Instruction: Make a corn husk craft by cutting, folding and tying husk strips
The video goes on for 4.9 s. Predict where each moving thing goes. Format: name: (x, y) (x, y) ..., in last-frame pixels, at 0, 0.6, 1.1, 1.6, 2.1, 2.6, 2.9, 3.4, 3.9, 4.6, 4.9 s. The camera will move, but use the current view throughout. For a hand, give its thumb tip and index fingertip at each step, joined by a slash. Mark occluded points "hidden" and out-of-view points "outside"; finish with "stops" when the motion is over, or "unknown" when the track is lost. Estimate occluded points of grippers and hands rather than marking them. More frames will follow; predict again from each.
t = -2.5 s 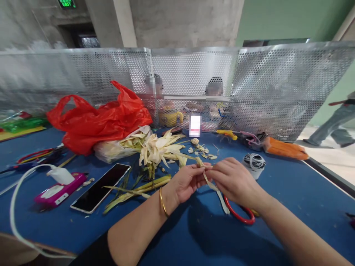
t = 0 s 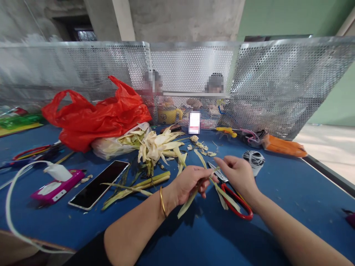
knotted corn husk strips: (210, 174) (216, 187) (210, 174) (204, 167) (203, 165) (203, 161) (204, 165) (207, 169) (210, 173) (205, 169) (204, 166)
left hand: (215, 171)/(218, 181) (222, 183)/(225, 198) (212, 168)/(215, 180) (205, 168)/(210, 163) (208, 167)/(211, 164) (203, 161)/(208, 161) (210, 165)/(208, 168) (210, 166)/(210, 174) (212, 171)/(209, 178) (208, 166)/(204, 169) (204, 164)/(202, 167)
right hand: (215, 158)/(225, 172) (208, 167)/(213, 174) (214, 168)/(215, 173) (213, 175)/(205, 173) (210, 182)/(203, 181) (216, 163)/(211, 163) (207, 171)/(211, 181) (209, 163)/(209, 169) (208, 165)/(214, 173) (206, 169)/(205, 170) (204, 170)/(203, 172)

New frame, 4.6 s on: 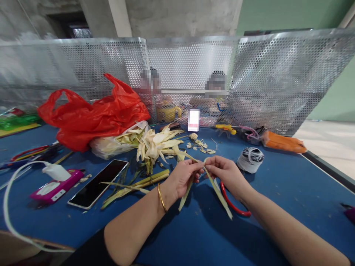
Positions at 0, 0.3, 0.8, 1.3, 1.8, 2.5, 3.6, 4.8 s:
knotted corn husk strips: (204, 166) (203, 163) (203, 165) (203, 166) (208, 169) (209, 176) (208, 173) (201, 163)
left hand: (206, 163)/(203, 166) (203, 161)/(201, 165) (208, 166)/(206, 168) (205, 165)/(204, 164) (208, 165)/(211, 173) (213, 181)/(214, 183) (211, 169)/(210, 172) (205, 165)/(204, 161)
right hand: (205, 166)/(204, 167) (203, 168)/(201, 169) (206, 169)/(207, 174) (206, 165)/(209, 172) (209, 159)/(211, 169) (206, 166)/(207, 168) (211, 168)/(209, 172) (203, 177)/(199, 176)

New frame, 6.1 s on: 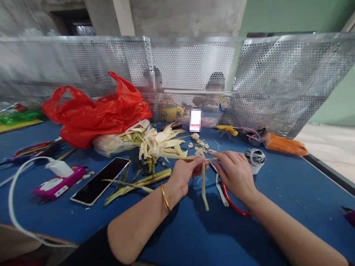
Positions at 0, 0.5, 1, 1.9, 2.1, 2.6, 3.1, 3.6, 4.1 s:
knotted corn husk strips: (204, 160) (215, 153) (214, 157) (207, 162) (206, 164) (213, 174) (205, 171) (192, 160) (200, 166)
left hand: (205, 158)/(205, 159) (206, 161)/(209, 156) (211, 159)/(213, 157) (209, 158)/(209, 161) (209, 160)/(209, 162) (220, 175)/(219, 179) (211, 168)/(212, 176) (193, 156)/(198, 156) unknown
right hand: (214, 162)/(211, 160) (217, 157)/(219, 165) (219, 164)/(223, 171) (208, 166)/(214, 176) (208, 166)/(212, 171) (212, 162)/(216, 172) (212, 170)/(213, 175) (203, 182)/(202, 181) (207, 176)/(203, 178)

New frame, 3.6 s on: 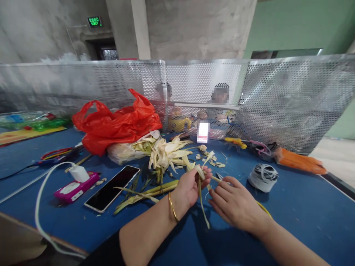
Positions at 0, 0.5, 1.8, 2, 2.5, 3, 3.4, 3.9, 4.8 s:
knotted corn husk strips: (200, 173) (209, 180) (212, 177) (216, 178) (215, 179) (206, 176) (212, 178) (215, 178) (218, 179)
right hand: (212, 197)/(210, 196) (216, 190)/(212, 192) (220, 182)/(213, 183) (222, 177)/(220, 182) (221, 177)/(222, 184) (215, 188)/(213, 192) (234, 165)/(228, 165) (224, 175)/(225, 187) (224, 182)/(225, 193)

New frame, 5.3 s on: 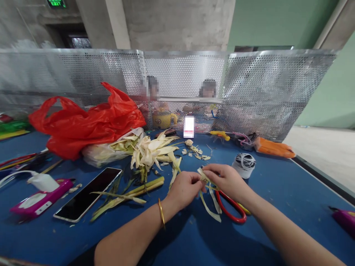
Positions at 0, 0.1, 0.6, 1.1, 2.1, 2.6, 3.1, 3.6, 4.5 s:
knotted corn husk strips: (203, 178) (205, 183) (214, 194) (215, 192) (195, 172) (197, 173) (197, 170) (194, 166) (199, 179)
left hand: (203, 182)/(206, 191) (203, 185)/(206, 194) (212, 199)/(214, 209) (217, 198)/(209, 208) unknown
right hand: (204, 172)/(202, 174) (203, 173)/(204, 181) (208, 163)/(213, 173) (211, 157)/(211, 163) (198, 184)/(193, 183) (194, 194)/(192, 192) (194, 202)/(189, 199) (198, 186)/(192, 177) (202, 168)/(203, 178)

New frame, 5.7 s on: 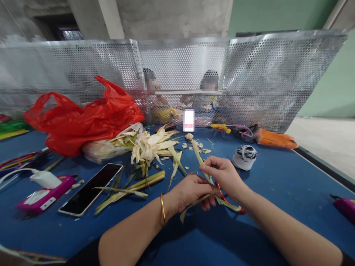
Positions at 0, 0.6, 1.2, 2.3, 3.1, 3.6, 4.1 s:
knotted corn husk strips: (214, 191) (202, 166) (196, 165) (195, 164) (205, 170) (207, 181) (197, 163)
left hand: (221, 191)/(220, 197) (201, 162)/(204, 170) (203, 167)/(200, 167) (199, 162)/(199, 164) (206, 169)/(206, 176) (212, 182)/(212, 190) (203, 162)/(204, 165)
right hand: (199, 166)/(206, 172) (209, 160)/(208, 163) (200, 181)/(195, 182) (200, 168)/(204, 176) (205, 158)/(212, 172) (199, 170)/(202, 174) (204, 162)/(207, 169)

